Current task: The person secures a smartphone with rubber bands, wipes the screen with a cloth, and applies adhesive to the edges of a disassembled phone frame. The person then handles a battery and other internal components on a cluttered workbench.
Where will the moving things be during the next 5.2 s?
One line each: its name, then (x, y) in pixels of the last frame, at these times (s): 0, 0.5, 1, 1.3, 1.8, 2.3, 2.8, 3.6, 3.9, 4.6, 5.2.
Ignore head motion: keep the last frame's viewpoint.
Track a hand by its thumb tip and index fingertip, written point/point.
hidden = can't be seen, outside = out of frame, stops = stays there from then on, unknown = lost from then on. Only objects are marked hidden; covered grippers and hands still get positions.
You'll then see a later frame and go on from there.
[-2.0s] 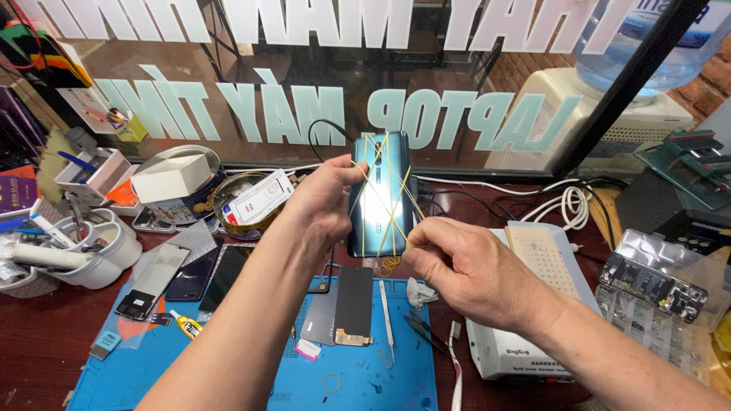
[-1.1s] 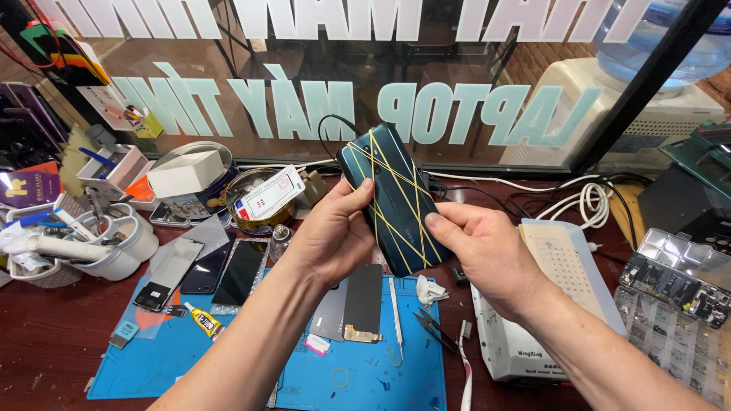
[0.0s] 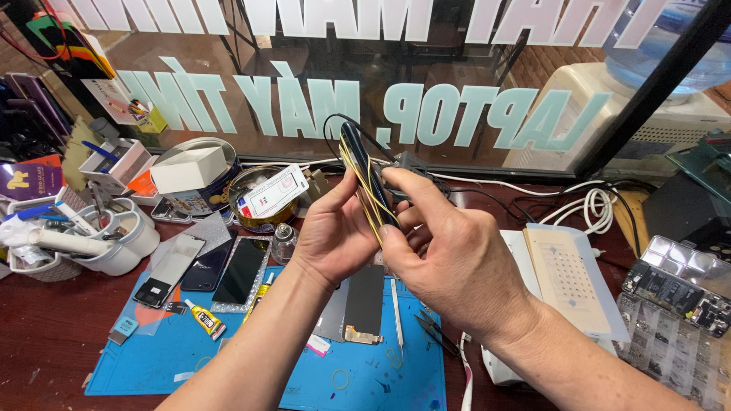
dark teal smartphone wrapped in yellow rubber bands: (369, 188) (400, 196) (408, 196) (409, 196) (417, 197) (422, 205) (422, 211) (405, 224) (396, 218) (411, 206) (399, 210)
left hand: (348, 171)/(375, 174) (351, 166)/(385, 165) (367, 163)/(401, 166) (367, 165)/(406, 160) (392, 183)/(401, 155) (397, 181)/(409, 157) (404, 188)/(418, 181) (376, 180)/(396, 180) (363, 178)/(386, 180) (371, 173)/(386, 166) (354, 169)/(376, 173)
right hand: (384, 231)/(384, 172) (435, 205)/(427, 173) (444, 214)/(424, 188) (441, 215)/(418, 189) (443, 211)/(423, 195) (447, 220)/(430, 207) (445, 208)/(426, 203) (429, 207)/(400, 209) (418, 219)/(420, 184) (438, 209)/(432, 181) (429, 208)/(408, 195)

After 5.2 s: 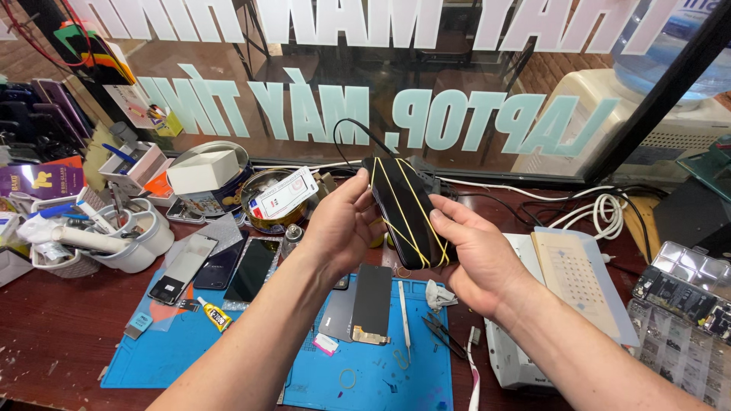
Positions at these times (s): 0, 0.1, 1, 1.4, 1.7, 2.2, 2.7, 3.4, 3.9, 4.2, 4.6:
dark teal smartphone wrapped in yellow rubber bands: (405, 212) (404, 215) (410, 204) (416, 207) (420, 209) (407, 226) (413, 220) (415, 234) (423, 237) (417, 239) (414, 250)
left hand: (361, 172)/(382, 176) (364, 170)/(379, 171) (382, 191)/(397, 172) (391, 195)/(405, 178) (391, 198)/(408, 179) (377, 174)/(403, 183) (390, 178)/(382, 160) (387, 187)/(400, 177) (399, 184)/(416, 172) (405, 181)/(426, 174) (408, 192)/(423, 186)
right hand: (435, 210)/(414, 198) (433, 211)/(412, 203) (434, 212)/(412, 198) (438, 213)/(410, 201) (444, 212)/(416, 199) (425, 213)/(399, 229) (426, 227)/(396, 221) (441, 185)/(428, 176) (454, 168)/(429, 174) (439, 182)/(424, 167) (441, 188)/(432, 188)

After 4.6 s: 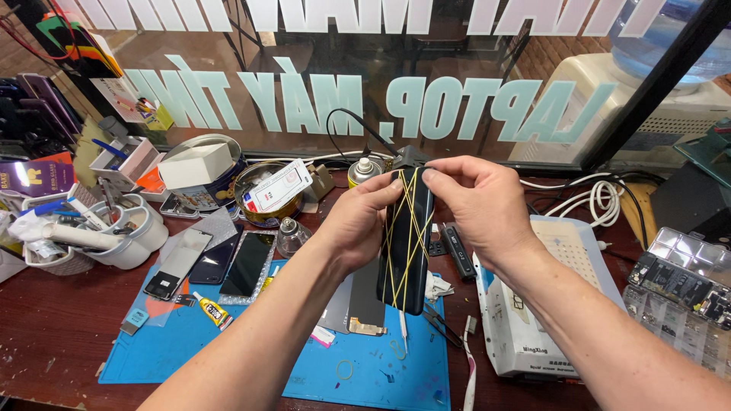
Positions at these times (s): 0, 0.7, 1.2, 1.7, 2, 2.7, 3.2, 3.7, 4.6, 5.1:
dark teal smartphone wrapped in yellow rubber bands: (405, 239) (317, 248) (298, 237) (268, 222) (281, 219) (277, 204) (275, 199) (267, 196) (273, 183) (273, 190)
small crumpled white cloth: (437, 287) (427, 280) (379, 180) (346, 167) (318, 157) (210, 118) (191, 98) (177, 100) (199, 144) (215, 159)
left hand: (399, 179)/(415, 173) (275, 211)/(293, 210) (277, 199)/(287, 201) (245, 165)/(265, 170) (258, 160)/(277, 160) (272, 151)/(280, 149) (266, 144)/(277, 149) (257, 138)/(268, 144) (245, 123)/(259, 130) (249, 131)/(264, 138)
right hand: (432, 174)/(424, 174) (442, 283)/(430, 273) (407, 185)/(407, 174) (357, 156)/(354, 150) (359, 153)/(357, 147) (289, 120)/(291, 131) (291, 96)/(290, 117) (301, 101)/(295, 117) (280, 143)/(294, 164) (282, 151)/(300, 174)

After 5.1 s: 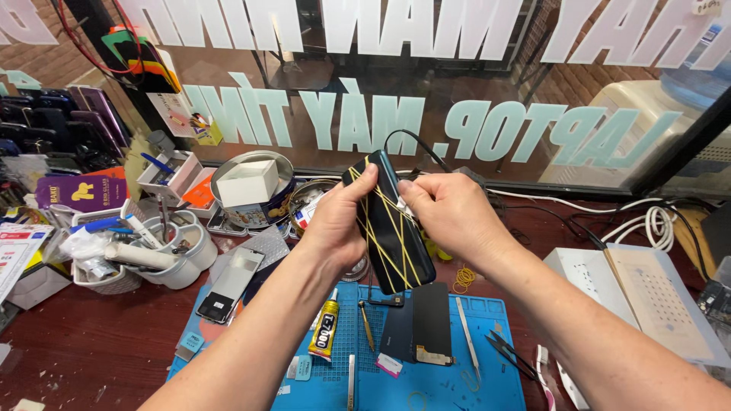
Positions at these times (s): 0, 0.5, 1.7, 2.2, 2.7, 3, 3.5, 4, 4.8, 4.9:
dark teal smartphone wrapped in yellow rubber bands: (388, 224) (364, 203) (417, 257) (430, 250) (418, 255) (426, 251) (413, 255) (414, 246) (416, 239) (416, 237)
small crumpled white cloth: (405, 204) (416, 237) (471, 183) (449, 165) (422, 193) (461, 167) (415, 191) (445, 186) (444, 183) (454, 178)
left hand: (369, 165)/(380, 172) (326, 158)/(347, 164) (429, 241)/(435, 243) (429, 227)/(442, 227) (431, 225)/(437, 222) (427, 224)/(437, 220) (422, 230)/(430, 224) (415, 215)/(427, 212) (410, 204)/(426, 206) (408, 202)/(425, 209)
right hand: (406, 186)/(414, 208) (413, 211)/(402, 233) (477, 169)/(462, 176) (464, 158)/(442, 172) (433, 181)/(425, 177) (453, 160)/(441, 168) (437, 178)/(428, 181) (449, 175)/(438, 189) (455, 167)/(451, 167) (461, 164)/(459, 163)

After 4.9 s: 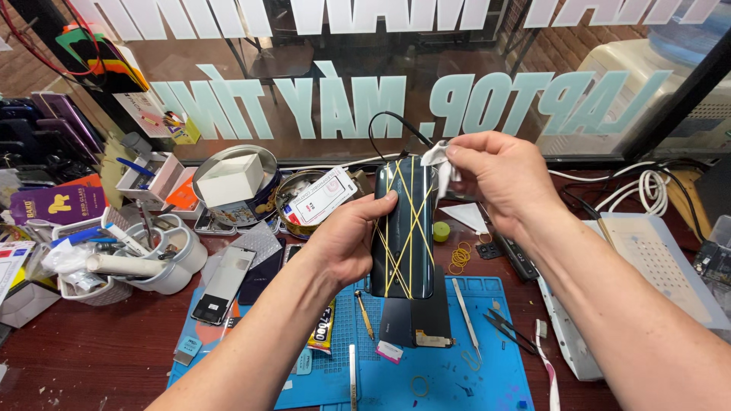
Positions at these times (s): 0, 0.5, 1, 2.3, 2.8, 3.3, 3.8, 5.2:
dark teal smartphone wrapped in yellow rubber bands: (404, 228) (405, 227) (385, 211) (379, 225) (387, 228) (369, 213) (377, 214) (360, 218)
small crumpled white cloth: (440, 163) (429, 170) (457, 166) (403, 167) (396, 169) (396, 182) (393, 187) (384, 220)
left hand: (393, 193)/(412, 198) (399, 193)/(412, 193) (365, 180)/(384, 182) (369, 187)/(381, 191) (379, 189)/(389, 194) (355, 174)/(374, 180) (363, 175)/(375, 181) (341, 183)/(358, 189)
right hand: (445, 149)/(443, 148) (439, 174)/(446, 173) (468, 166)/(466, 153) (417, 152)/(415, 150) (399, 162)/(400, 161) (399, 177)/(397, 177) (390, 178)/(391, 179) (382, 213)/(383, 213)

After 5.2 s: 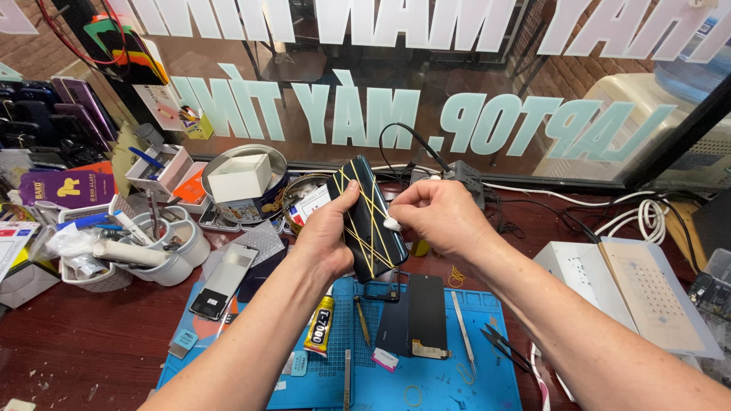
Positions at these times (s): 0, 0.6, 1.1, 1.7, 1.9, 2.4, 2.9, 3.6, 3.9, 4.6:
dark teal smartphone wrapped in yellow rubber bands: (367, 219) (346, 204) (348, 198) (370, 201) (386, 211) (404, 232) (400, 233) (402, 242) (397, 244) (389, 244)
small crumpled white cloth: (392, 223) (386, 230) (397, 221) (418, 192) (436, 147) (433, 157) (418, 157) (446, 163) (451, 174) hidden
left hand: (351, 183)/(367, 190) (324, 168)/(340, 170) (325, 160)/(345, 165) (356, 173)/(372, 169) (387, 188)/(396, 178) (407, 205)/(414, 199) (412, 208)/(417, 202) (413, 208)/(418, 212) (408, 209)/(410, 215) (399, 197)/(404, 208)
right hand: (391, 215)/(392, 215) (392, 222)/(393, 224) (404, 211)/(399, 213) (426, 186)/(423, 178) (449, 142)/(442, 137) (431, 142)/(425, 146) (422, 144)/(416, 147) (450, 146)/(440, 154) (449, 159)/(444, 167) (430, 180)/(424, 190)

